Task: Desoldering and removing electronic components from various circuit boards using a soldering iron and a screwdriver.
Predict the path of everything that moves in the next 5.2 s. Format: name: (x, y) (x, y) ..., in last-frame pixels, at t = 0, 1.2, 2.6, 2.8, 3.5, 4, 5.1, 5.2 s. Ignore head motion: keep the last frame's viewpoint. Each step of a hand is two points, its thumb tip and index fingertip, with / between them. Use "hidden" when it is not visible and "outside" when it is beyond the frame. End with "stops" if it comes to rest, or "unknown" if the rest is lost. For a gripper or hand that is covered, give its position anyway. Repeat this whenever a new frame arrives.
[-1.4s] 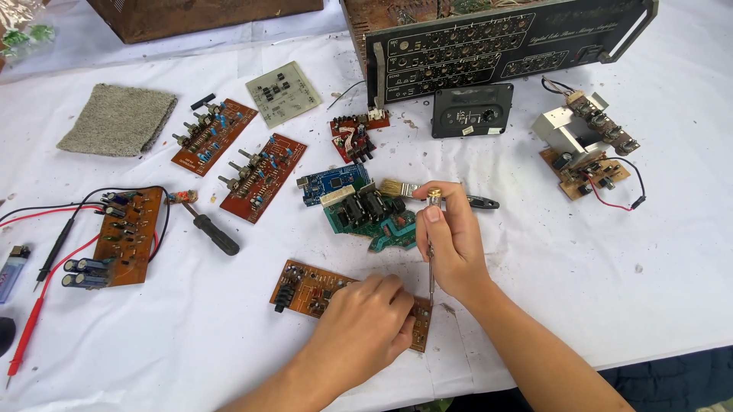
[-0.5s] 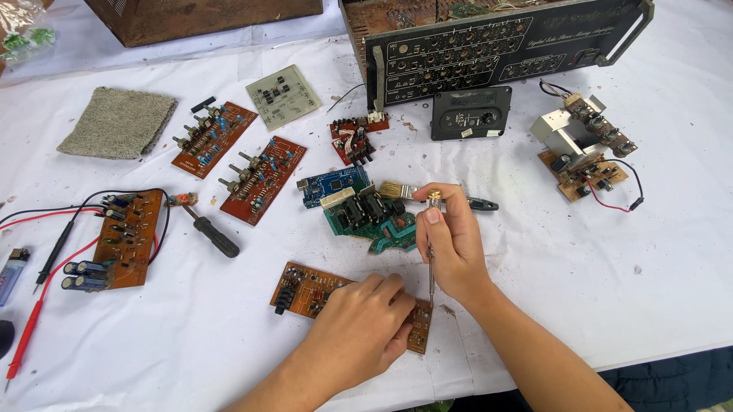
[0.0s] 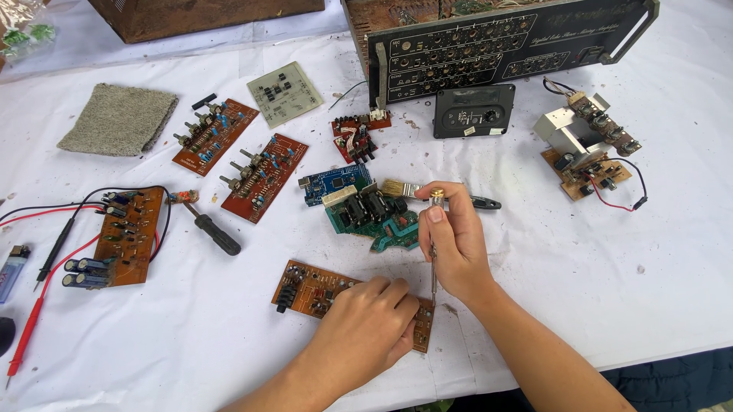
clear tester screwdriver with brass cap: (435, 244) (446, 239) (461, 232) (460, 232) (460, 233) (458, 238) (461, 244) (451, 254)
left hand: (406, 323)/(405, 312) (397, 317)/(396, 300) (396, 342)/(397, 321) (396, 341)/(398, 323) (397, 343)/(397, 324) (397, 344)/(400, 327) (398, 337)/(391, 292) (398, 337)/(390, 288)
right hand: (432, 207)/(417, 193) (459, 211)/(441, 195) (477, 209)/(462, 186) (477, 208)/(462, 185) (476, 208)/(465, 186) (471, 211)/(454, 191) (476, 224)/(477, 207) (459, 243)/(468, 222)

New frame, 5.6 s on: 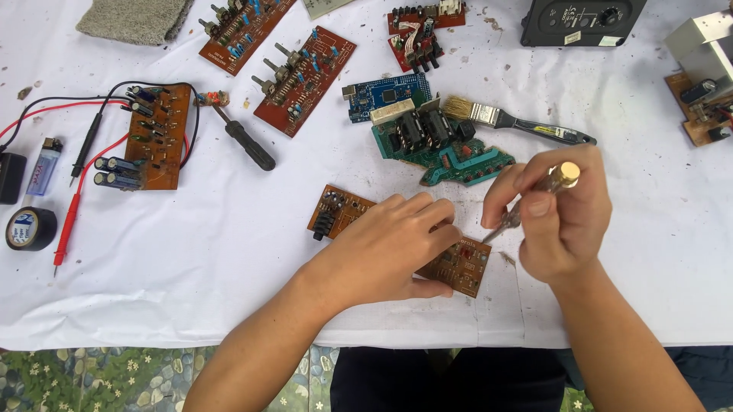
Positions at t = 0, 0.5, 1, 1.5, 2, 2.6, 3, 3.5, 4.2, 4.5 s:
clear tester screwdriver with brass cap: (527, 207) (518, 259) (526, 257) (536, 261) (522, 263) (521, 262) (523, 264) (520, 263) (526, 262) (526, 262)
left hand: (446, 288)/(446, 239) (446, 289)/(440, 244) (444, 288)/(436, 245) (445, 291)/(438, 244) (447, 299)/(439, 253) (444, 306)/(442, 252) (445, 303)/(444, 248) (446, 294)/(442, 244) stops
right hand: (533, 192)/(529, 178) (469, 274)/(472, 251) (480, 276)/(470, 246) (505, 272)/(473, 262) (487, 281)/(465, 264) (492, 275)/(466, 262) (490, 273)/(469, 261) (494, 267)/(469, 259) (496, 269)/(472, 258) (503, 272)/(472, 258)

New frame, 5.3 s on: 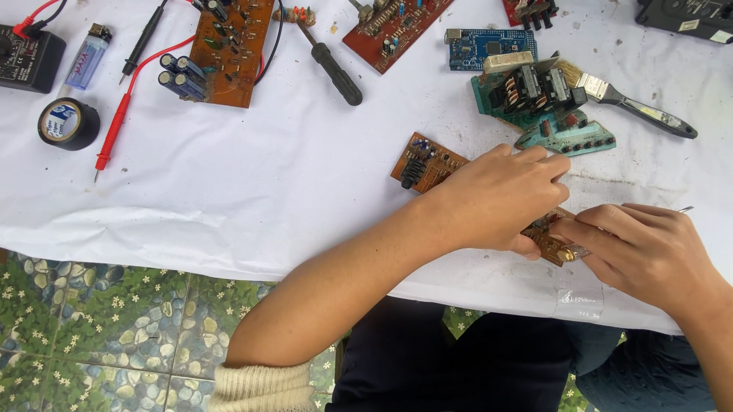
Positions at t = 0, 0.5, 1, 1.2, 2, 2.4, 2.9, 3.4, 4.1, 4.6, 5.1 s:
right hand: (589, 238)/(563, 227) (601, 249)/(575, 231) (601, 244)/(569, 227) (589, 248)/(567, 225) (584, 248)/(563, 224) (587, 252)/(565, 229) (587, 252)/(568, 227) (579, 244)/(564, 221) (581, 247)/(566, 224) (577, 238)/(569, 220) (582, 249)/(567, 223)

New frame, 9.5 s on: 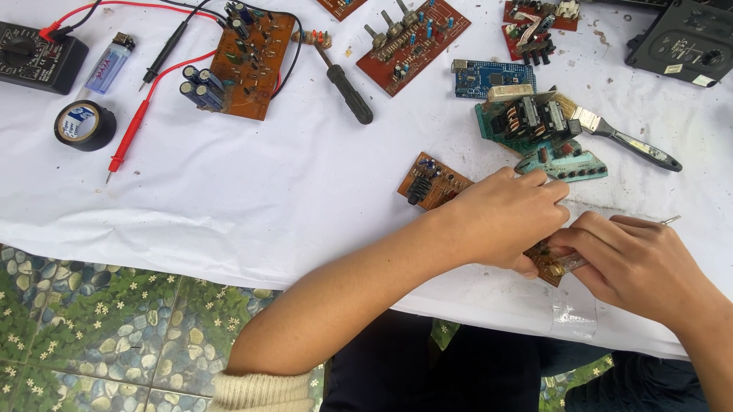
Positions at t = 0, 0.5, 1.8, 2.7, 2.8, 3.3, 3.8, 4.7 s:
right hand: (571, 256)/(569, 244) (576, 257)/(563, 244) (577, 258)/(565, 241) (570, 259)/(567, 241) (572, 262)/(565, 242) (568, 261)/(564, 242) (574, 268)/(566, 242) (587, 258)/(562, 242)

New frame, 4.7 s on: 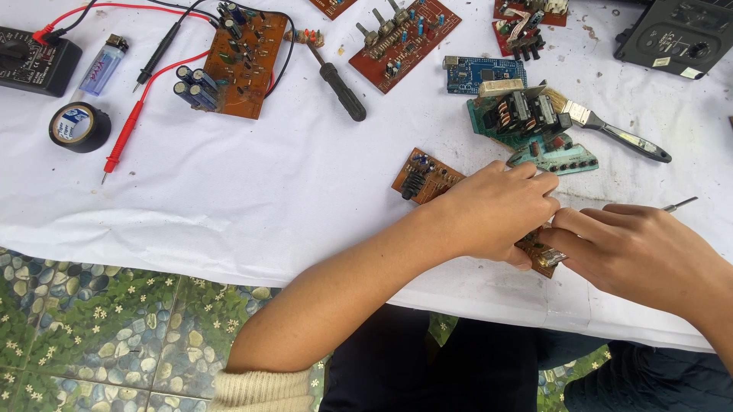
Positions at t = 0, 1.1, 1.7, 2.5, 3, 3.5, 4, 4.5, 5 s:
clear tester screwdriver with brass cap: (616, 230) (605, 239) (599, 242) (599, 242) (594, 241) (599, 243) (603, 237) (595, 241) (602, 237)

